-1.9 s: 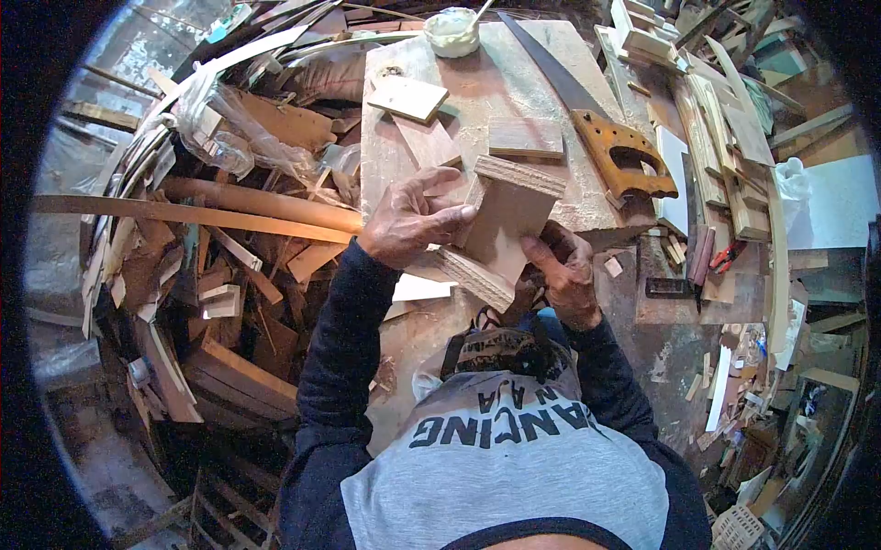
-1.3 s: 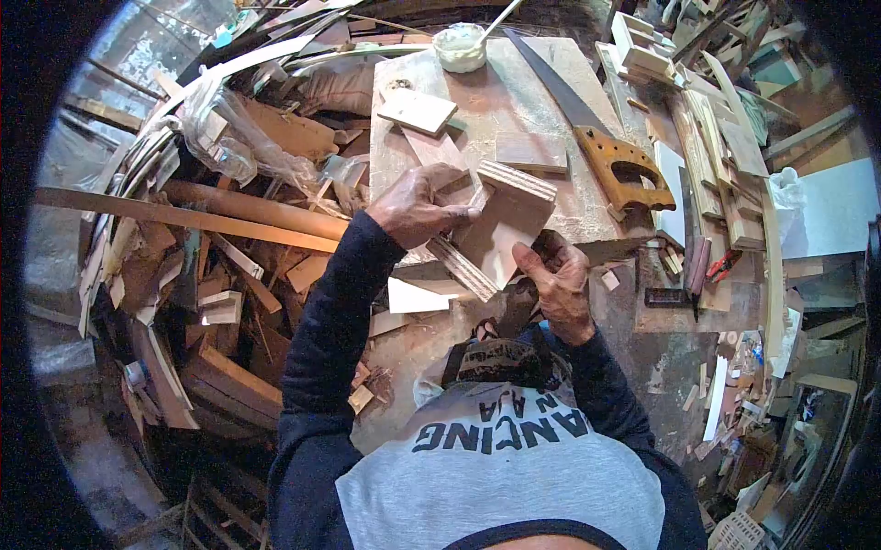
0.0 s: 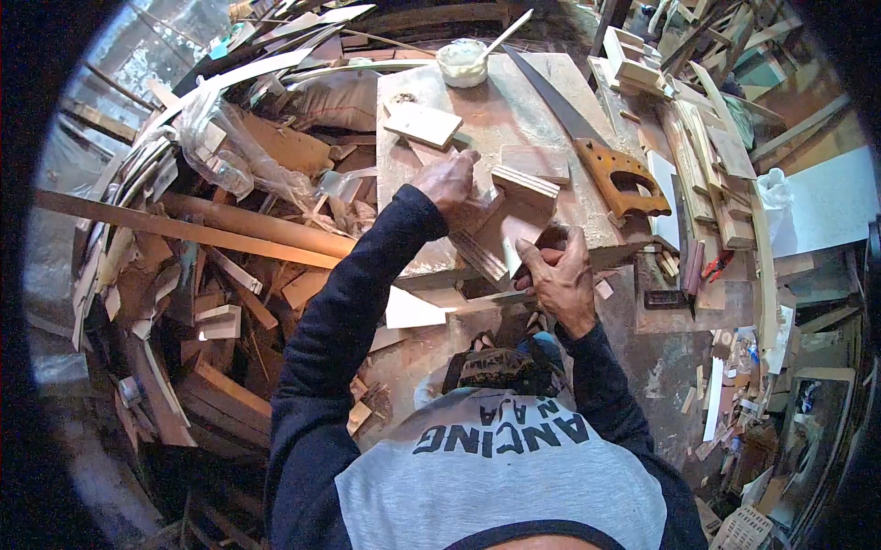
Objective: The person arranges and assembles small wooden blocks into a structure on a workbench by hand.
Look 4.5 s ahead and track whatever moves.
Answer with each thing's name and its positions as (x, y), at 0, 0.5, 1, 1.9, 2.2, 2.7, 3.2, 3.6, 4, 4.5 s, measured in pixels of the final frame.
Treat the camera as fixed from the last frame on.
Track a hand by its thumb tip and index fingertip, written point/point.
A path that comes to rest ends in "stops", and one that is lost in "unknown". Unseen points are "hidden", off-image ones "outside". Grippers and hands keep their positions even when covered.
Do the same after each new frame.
U-shaped plywood assembly: (507, 223) (509, 222) (507, 223) (537, 219) (537, 216) (528, 213) (522, 211) (527, 213) (493, 215) (493, 215)
small narrow plywood block: hidden hidden hidden hidden hidden hidden hidden hidden (570, 237) (582, 278)
left hand: (482, 197)/(472, 162) (494, 201)/(473, 158) (495, 197)/(469, 157) (531, 226)/(516, 168) (551, 226)/(517, 189) (538, 228)/(509, 190) (514, 238)/(500, 183) (531, 235)/(506, 179) (546, 257)/(541, 178) (554, 294)/(564, 214)
right hand: (521, 244)/(549, 234) (523, 242)/(547, 231) (525, 250)/(549, 235) (573, 256)/(578, 244) (596, 261)/(595, 247) (603, 269)/(596, 257) (601, 276)/(593, 263) (598, 276)/(591, 267) (598, 275)/(591, 265) (597, 285)/(593, 260)

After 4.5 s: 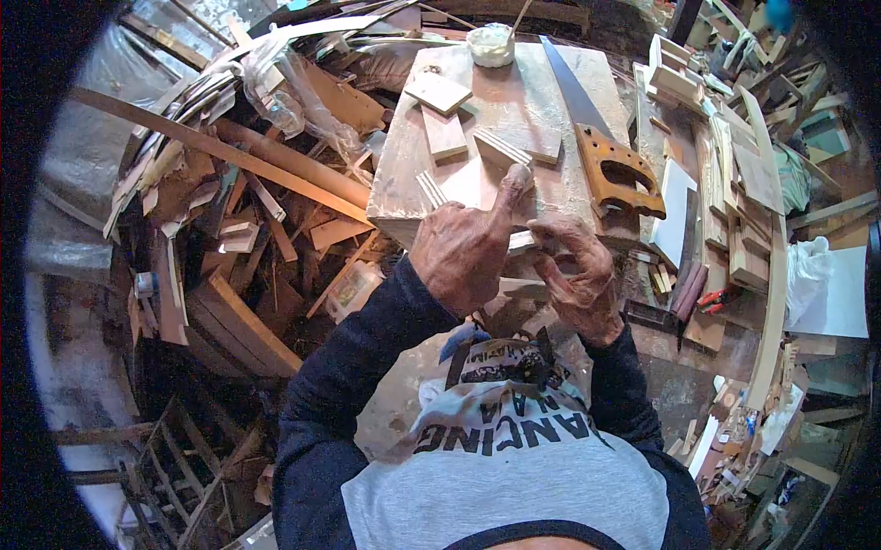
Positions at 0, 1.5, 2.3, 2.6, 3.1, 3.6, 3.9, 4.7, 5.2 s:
small narrow plywood block: (520, 241) (534, 106) hidden hidden (535, 107) stops
left hand: (490, 250)/(510, 172) (423, 218)/(387, 166) (413, 247)/(398, 197) (415, 248)/(388, 210) (428, 254)/(394, 218) (432, 268)/(401, 234) (453, 296)/(436, 261) (516, 331)/(520, 309) (511, 338)/(516, 318)
right hand: (539, 254)/(538, 226) (555, 110)/(561, 95) (715, 286)/(714, 291) (701, 279)/(702, 283) (704, 269)/(704, 268) (737, 287)/(737, 286) (753, 291)/(754, 298) (710, 344)/(724, 348) (687, 338)/(720, 338)

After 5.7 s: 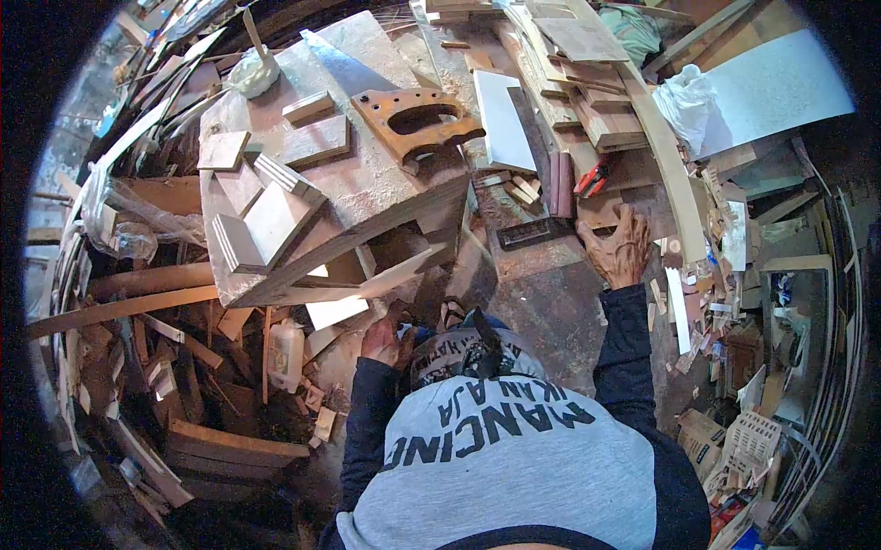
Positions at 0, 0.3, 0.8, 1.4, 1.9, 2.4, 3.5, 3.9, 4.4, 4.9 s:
brown square plywood panel: hidden hidden hidden hidden hidden hidden hidden (576, 41) (576, 42) (629, 24)
thin pale plywood sheet: (580, 39) (580, 39) (580, 39) (580, 39) (580, 39) (580, 39) (576, 34) outside (510, 6) (524, 15)
left hand: (413, 329)/(405, 308) (412, 332)/(404, 312) (404, 327)/(396, 305) (402, 319)/(400, 301) (425, 316)/(426, 290) (562, 212)/(560, 181) (573, 56)/outside (541, 6)/outside (538, 18)/(444, 9) (549, 36)/(473, 9)
right hand: (585, 226)/(620, 209) (585, 226)/(613, 204) (556, 205)/(571, 190) (548, 222)/(566, 214) (598, 233)/(626, 224) (611, 242)/(630, 225) (677, 225)/(701, 186) (686, 212)/(707, 179) (600, 65)/(598, 17) (666, 23)/(624, 19)

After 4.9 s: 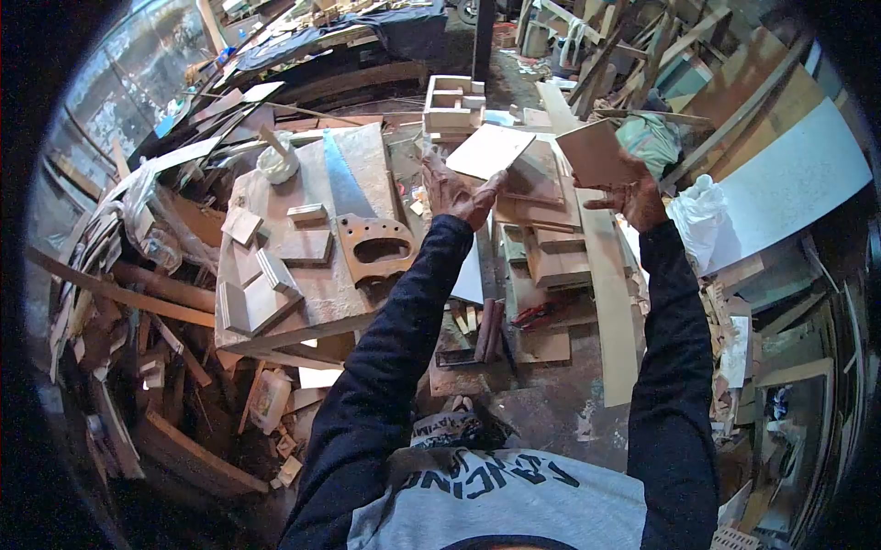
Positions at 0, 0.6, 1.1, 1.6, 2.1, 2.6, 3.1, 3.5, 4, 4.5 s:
brown square plywood panel: (595, 154) (605, 198) (453, 309) (295, 348) (291, 328) (283, 321) (281, 318) (287, 334) stops
thin pale plywood sheet: (490, 151) (533, 170) stops
left hand: (503, 177)/(439, 149) (541, 198)/(492, 145) (413, 266)/(419, 265) (254, 372)/(260, 362) (258, 356)/(249, 341) (253, 350)/(245, 338) (251, 348)/(245, 338) (257, 359)/(257, 358) stops
right hand: (621, 153)/(587, 151) (620, 191)/(618, 184) (432, 257)/(445, 272) (293, 344)/(297, 336) (306, 326)/(296, 307) (301, 317)/(290, 301) (305, 316)/(297, 301) (302, 332)/(299, 320) stops

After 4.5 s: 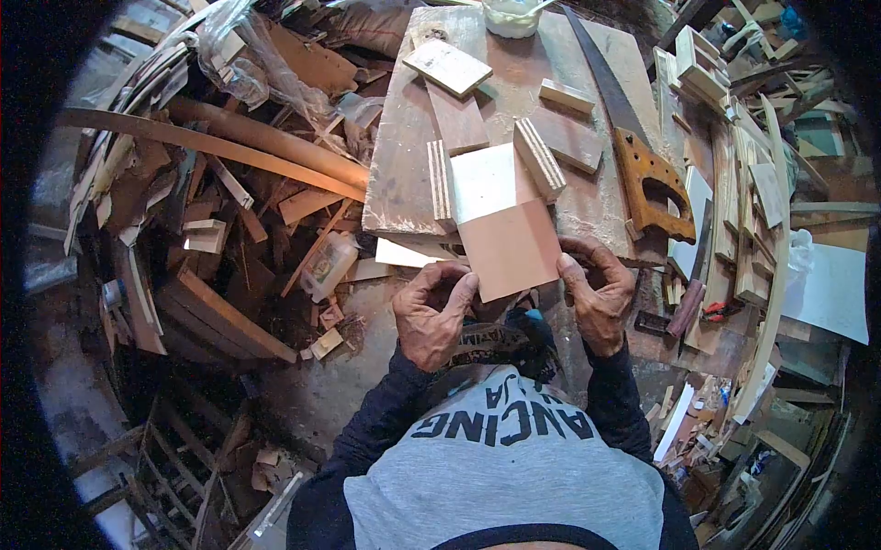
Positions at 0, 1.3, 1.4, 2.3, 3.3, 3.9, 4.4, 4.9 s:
brown square plywood panel: (511, 250) (511, 244) (511, 245) (517, 248) (506, 216) (486, 218) (497, 206) (518, 205)
left hand: (472, 279)/(471, 275) (475, 269)/(473, 261) (477, 272)/(475, 262) (481, 285)/(474, 258) (432, 251)/(410, 202) (446, 246)/(439, 168) (470, 211)/(488, 183) (480, 202)/(483, 184)
right hand: (564, 259)/(560, 244) (566, 255)/(561, 240) (566, 255)/(562, 239) (554, 267)/(582, 229) (551, 209)/(534, 192) (520, 217)/(520, 208) (515, 209)/(497, 156) (593, 224)/(602, 190)

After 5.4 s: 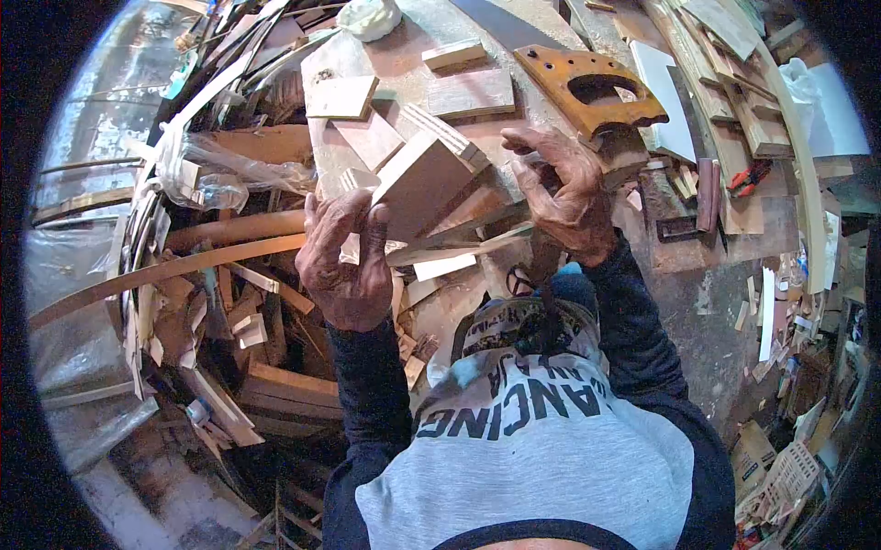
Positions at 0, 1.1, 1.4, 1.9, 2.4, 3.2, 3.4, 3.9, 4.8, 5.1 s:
U-shaped plywood assembly: (406, 161) (406, 161) (406, 161) (406, 161) (392, 177) (401, 167) stops
brown square plywood panel: (424, 190) (425, 189) (425, 185) (417, 188) (397, 212) (407, 206) stops
left hand: (380, 208)/(370, 193) (382, 204)/(371, 194) (387, 209)/(376, 197) (403, 214)/(370, 184) (399, 232)/(321, 192) (393, 229)/(338, 185) (402, 227)/(343, 184) (392, 227)/(343, 184) (417, 226)/(348, 183) (418, 228)/(342, 183)
right hand: (524, 166)/(512, 133) (517, 175)/(506, 149) (515, 177)/(504, 150) (509, 176)/(496, 126) (441, 190)/(390, 169) (427, 173)/(390, 162) (434, 171)/(391, 164) (426, 166)/(392, 165) (432, 153)/(400, 156) (439, 157)/(400, 163)

